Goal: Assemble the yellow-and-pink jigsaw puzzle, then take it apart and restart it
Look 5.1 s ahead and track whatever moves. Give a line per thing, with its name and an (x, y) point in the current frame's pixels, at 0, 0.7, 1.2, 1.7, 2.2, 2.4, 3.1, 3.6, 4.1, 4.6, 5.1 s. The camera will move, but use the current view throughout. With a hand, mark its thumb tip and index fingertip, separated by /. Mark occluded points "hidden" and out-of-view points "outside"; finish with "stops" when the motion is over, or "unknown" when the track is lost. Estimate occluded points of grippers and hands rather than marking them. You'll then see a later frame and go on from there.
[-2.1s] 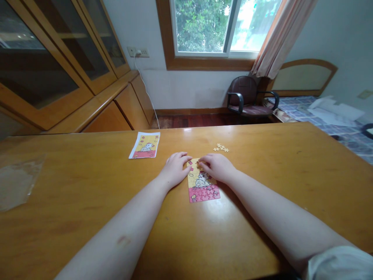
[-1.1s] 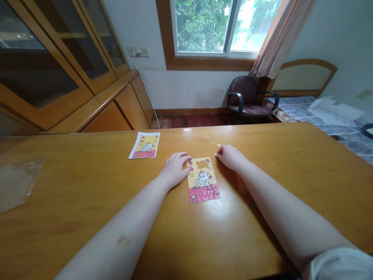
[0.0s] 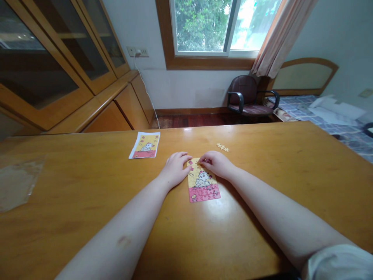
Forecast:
small yellow puzzle piece: (223, 147) (223, 147) (223, 147) (223, 147) (223, 147) (223, 147) (222, 150) (221, 151) (221, 151) (216, 156) (215, 161)
left hand: (191, 166)/(192, 159) (191, 165)/(194, 161) (192, 167)/(196, 164) (192, 167)/(195, 163) (192, 168)/(196, 165) (192, 168)/(197, 164) (192, 168)/(196, 159) (195, 172)/(198, 161) stops
right hand: (202, 163)/(199, 164) (202, 161)/(200, 161) (203, 161)/(203, 165) (203, 161)/(203, 163) (202, 163)/(202, 165) (202, 164)/(201, 165) (209, 155)/(212, 144) (220, 152)/(221, 153) (222, 153)/(220, 153) (219, 157)/(218, 159) (217, 163)/(216, 163)

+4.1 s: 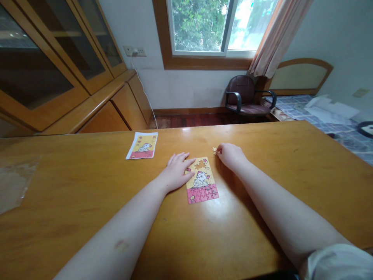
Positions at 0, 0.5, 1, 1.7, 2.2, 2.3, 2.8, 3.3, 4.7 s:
small yellow puzzle piece: (219, 151) (214, 155) (214, 161) (202, 163) (199, 164) (200, 164) (203, 162) (202, 163) hidden
left hand: (194, 173)/(195, 160) (194, 172)/(194, 160) (193, 172)/(194, 159) (193, 172)/(194, 160) (194, 172)/(194, 160) (193, 172)/(194, 159) (195, 173)/(198, 164) (194, 176)/(199, 168) (195, 177)/(199, 168)
right hand: (220, 152)/(218, 153) (217, 156)/(216, 158) (216, 162)/(215, 162) (204, 162)/(203, 163) (201, 165)/(199, 166) (201, 165)/(199, 166) (206, 162)/(206, 161) (205, 164)/(206, 162) (217, 148)/(216, 148)

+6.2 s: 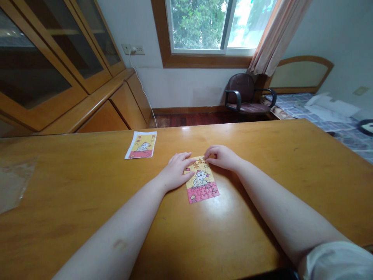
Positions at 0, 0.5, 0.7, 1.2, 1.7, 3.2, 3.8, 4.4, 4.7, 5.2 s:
right hand: (207, 161)/(205, 160) (205, 161)/(204, 162) (204, 161)/(203, 163) (201, 162)/(200, 163) (202, 163)/(200, 164) (203, 163)/(202, 161) (203, 162)/(205, 165) (204, 164)/(202, 165) (220, 157)/(221, 154) (215, 161)/(218, 159)

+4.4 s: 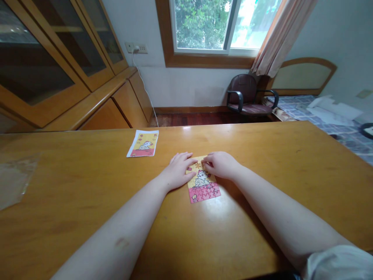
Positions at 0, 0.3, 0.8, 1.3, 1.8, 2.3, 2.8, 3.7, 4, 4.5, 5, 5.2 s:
small yellow puzzle piece: hidden hidden (216, 158) (215, 163) (214, 163) (213, 163) (203, 161) (200, 163) (199, 164) (198, 165) stops
right hand: (205, 164)/(203, 165) (222, 157)/(222, 155) (216, 161)/(220, 160) (217, 166)/(217, 165) (217, 166)/(215, 164) (216, 165)/(213, 165) (207, 165)/(202, 161) (200, 165)/(199, 165) (200, 166)/(198, 166) stops

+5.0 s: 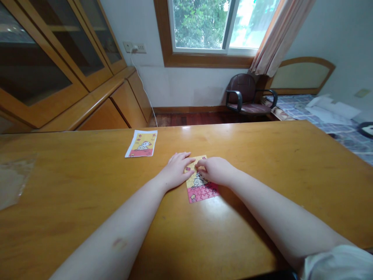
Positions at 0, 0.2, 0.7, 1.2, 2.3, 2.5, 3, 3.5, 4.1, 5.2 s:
yellow-and-pink jigsaw puzzle: (201, 179) (201, 179) (202, 179) (202, 180) (196, 167) stops
left hand: (193, 170)/(195, 161) (193, 170)/(195, 161) (189, 166)/(190, 158) (189, 166)/(190, 157) (195, 175)/(191, 155) (191, 167)/(186, 150) (179, 159)/(174, 147) (177, 156)/(173, 146) (175, 152)/(173, 143) (190, 160)/(186, 148)
right hand: (200, 170)/(197, 168) (199, 169)/(197, 168) (200, 167)/(197, 167) (203, 162)/(200, 161) (196, 180)/(194, 154) (198, 171)/(197, 147) (205, 156)/(208, 143) (207, 153)/(208, 142) (207, 149)/(209, 139) (197, 163)/(198, 148)

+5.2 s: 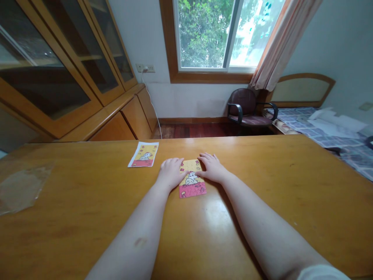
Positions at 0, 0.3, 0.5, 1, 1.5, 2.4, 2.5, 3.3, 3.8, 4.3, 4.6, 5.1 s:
yellow-and-pink jigsaw puzzle: (192, 178) (193, 184) (195, 189) (195, 187) stops
left hand: (188, 171)/(185, 159) (191, 176)/(185, 162) (191, 180)/(186, 167) (190, 174)/(191, 167) (190, 172)/(189, 171) (190, 167)/(191, 167) (191, 170)/(193, 170) (189, 166)/(190, 167) (192, 168)/(192, 169) (191, 167)/(191, 169) stops
right hand: (194, 175)/(197, 159) (193, 178)/(197, 165) (193, 178)/(198, 168) (195, 172)/(195, 169) (197, 162)/(197, 162) (194, 165)/(193, 164) (196, 163)/(194, 163) (195, 164)/(193, 164) (193, 168)/(192, 167) (191, 169)/(192, 169) (193, 167)/(193, 168) (193, 166)/(194, 168)

